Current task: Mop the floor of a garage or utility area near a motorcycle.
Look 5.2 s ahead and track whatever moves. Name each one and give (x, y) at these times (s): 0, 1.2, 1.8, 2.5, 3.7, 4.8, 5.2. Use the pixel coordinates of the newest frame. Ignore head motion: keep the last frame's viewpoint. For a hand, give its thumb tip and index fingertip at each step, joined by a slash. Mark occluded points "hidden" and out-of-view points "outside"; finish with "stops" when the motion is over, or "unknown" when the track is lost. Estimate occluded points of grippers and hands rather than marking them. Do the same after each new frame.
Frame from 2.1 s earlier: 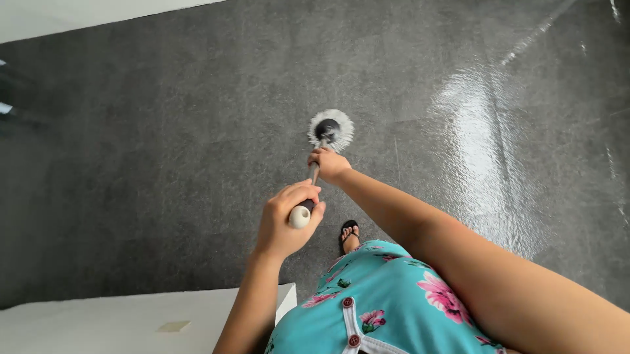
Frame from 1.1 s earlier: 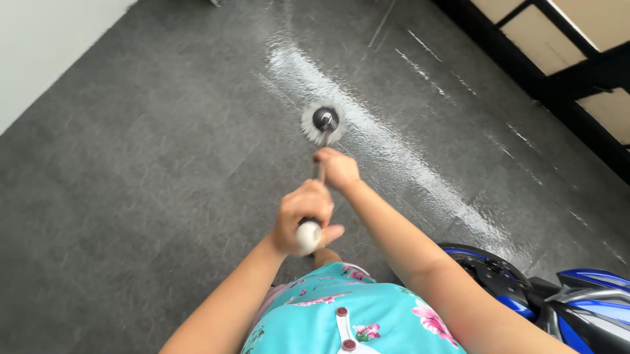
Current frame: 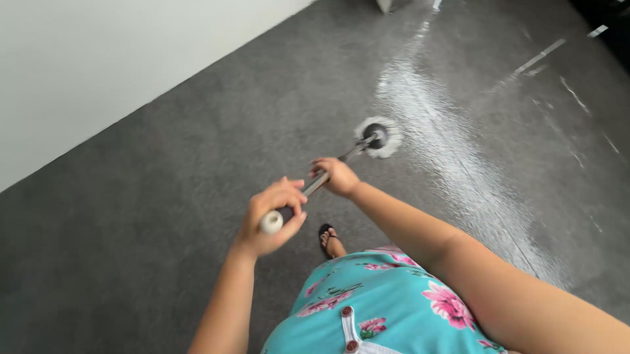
spin mop with round head: (329, 174) (422, 40) (449, 25) (230, 3) outside outside outside
left hand: (302, 213)/(295, 213) (444, 29)/(437, 22) (425, 43)/(427, 35) outside outside outside outside
right hand: (316, 183)/(314, 172) (399, 73)/(401, 71) (425, 63)/(430, 51) (230, 46)/(236, 41) outside outside outside

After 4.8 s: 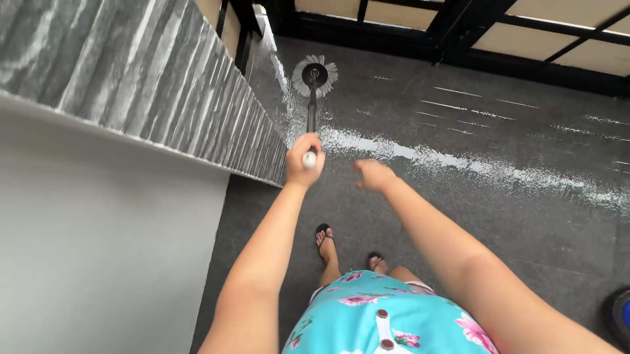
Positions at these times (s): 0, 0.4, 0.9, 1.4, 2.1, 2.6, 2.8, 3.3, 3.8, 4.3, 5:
spin mop with round head: (312, 113) (350, 103) (398, 191) (352, 141) (296, 33) (376, 109) (374, 123) (308, 110) (288, 63) (286, 52) (308, 75)
left hand: (320, 150)/(317, 148) (359, 137)/(357, 134) (474, 237)/(476, 240) (411, 173)/(411, 172) (325, 71)/(321, 67) (454, 95)/(452, 96) (449, 110)/(452, 112) (375, 95)/(372, 96) (327, 50)/(319, 53) (312, 63)/(306, 61) (350, 49)/(338, 50)
right hand: (358, 188)/(355, 169) (378, 181)/(376, 164) (370, 189)/(362, 190) (338, 149)/(334, 148) (356, 122)/(349, 112) (352, 132)/(338, 118) (349, 147)/(346, 141) (298, 137)/(298, 133) (283, 86)/(286, 85) (287, 82)/(282, 70) (300, 100)/(297, 102)

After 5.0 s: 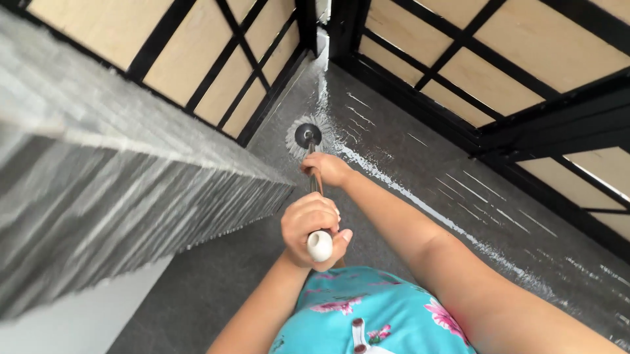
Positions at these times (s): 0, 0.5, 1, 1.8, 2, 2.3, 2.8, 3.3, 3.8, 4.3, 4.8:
spin mop with round head: (315, 178) (357, 125) (372, 169) (464, 274) (499, 264) (463, 246) (329, 258) (342, 191) (435, 169) (568, 240) (476, 207)
left hand: (347, 229)/(332, 228) (374, 156)/(365, 157) (393, 235)/(386, 234) outside outside (476, 343)/(473, 341) outside (365, 264)/(356, 266) (487, 187)/(481, 196) (609, 282)/(601, 278) (509, 258)/(503, 258)
right hand: (307, 172)/(304, 171) (349, 123)/(348, 124) (356, 154)/(354, 155) (422, 245)/(426, 244) (461, 238)/(464, 236) (430, 228)/(438, 224) (310, 228)/(323, 227) (323, 181)/(331, 180) (393, 165)/(407, 167) (517, 224)/(529, 230) (434, 187)/(443, 194)

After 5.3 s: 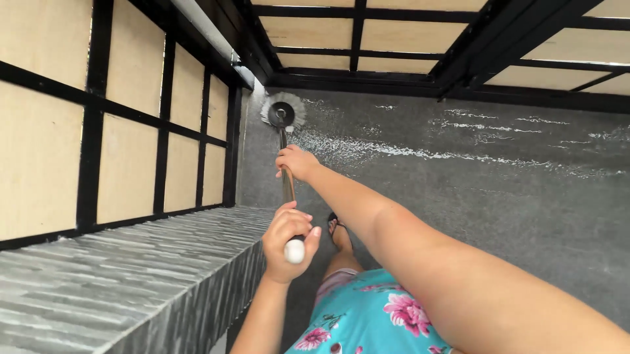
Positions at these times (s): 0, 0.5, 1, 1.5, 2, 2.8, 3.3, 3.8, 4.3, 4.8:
spin mop with round head: (286, 171) (334, 154) (577, 160) outside (531, 165) (344, 246) (559, 264) outside (565, 237) (400, 321)
left hand: (317, 227)/(306, 233) (346, 198)/(335, 204) outside outside (568, 219)/(563, 212) (400, 331)/(383, 341) outside outside (572, 317)/(583, 319) outside
right hand: (278, 177)/(282, 169) (325, 156)/(323, 149) (527, 156)/(530, 153) (586, 192)/(610, 182) (490, 161)/(492, 149) (315, 231)/(323, 225) (490, 235)/(498, 237) outside (515, 224)/(524, 198) (370, 289)/(366, 273)

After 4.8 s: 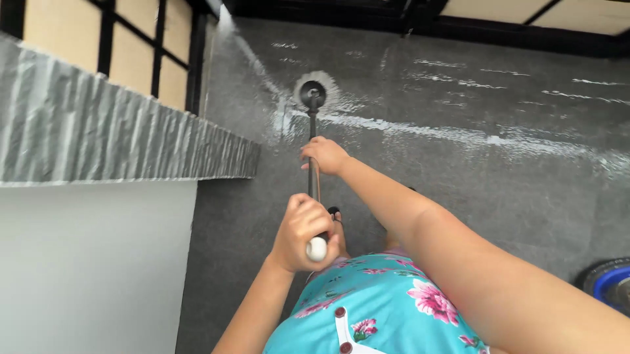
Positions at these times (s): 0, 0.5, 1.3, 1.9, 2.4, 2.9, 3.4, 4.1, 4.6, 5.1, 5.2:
spin mop with round head: (313, 162) (316, 168) outside (562, 150) (356, 236) (337, 256) (626, 264) outside (621, 232) (554, 239) (553, 214)
left hand: (330, 236)/(325, 235) (365, 203)/(351, 210) outside (543, 198)/(559, 198) (368, 340)/(367, 340) (392, 321)/(385, 332) outside outside outside outside outside
right hand: (302, 165)/(299, 150) (292, 170)/(300, 168) outside/(620, 169) (506, 176)/(530, 144) (333, 229)/(335, 223) (306, 248)/(314, 240) (537, 240)/(544, 241) (618, 243)/(627, 229) (549, 218)/(558, 196) (484, 214)/(495, 215) (481, 197)/(492, 197)

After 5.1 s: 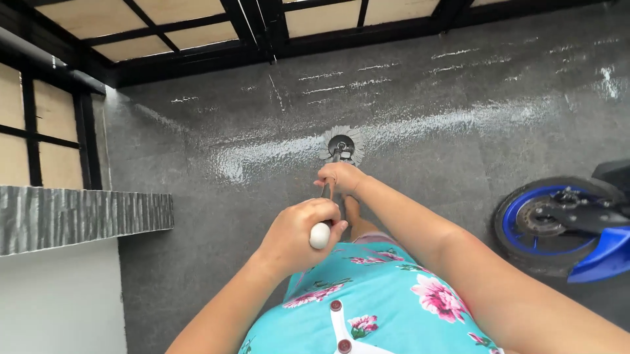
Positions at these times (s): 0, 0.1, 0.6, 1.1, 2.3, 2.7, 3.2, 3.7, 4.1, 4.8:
spin mop with round head: (331, 184) (327, 164) (322, 79) (288, 138) (223, 166) (141, 160) (47, 184) (54, 132) (73, 107) (234, 54)
left hand: (344, 227)/(332, 225) (340, 199)/(328, 199) (338, 95)/(332, 99) (300, 122)/(292, 130) (204, 174)/(198, 181) (63, 157)/(61, 169) (11, 172)/outside (36, 130)/(28, 137) (45, 109)/(42, 114) (201, 45)/(195, 50)
right hand: (316, 185)/(328, 182) (312, 171)/(323, 168) (313, 104)/(318, 96) (277, 152)/(288, 150) (233, 180)/(240, 171) (185, 171)/(182, 162) (89, 200)/(95, 190) (92, 143)/(93, 144) (104, 121)/(103, 122) (248, 78)/(248, 74)

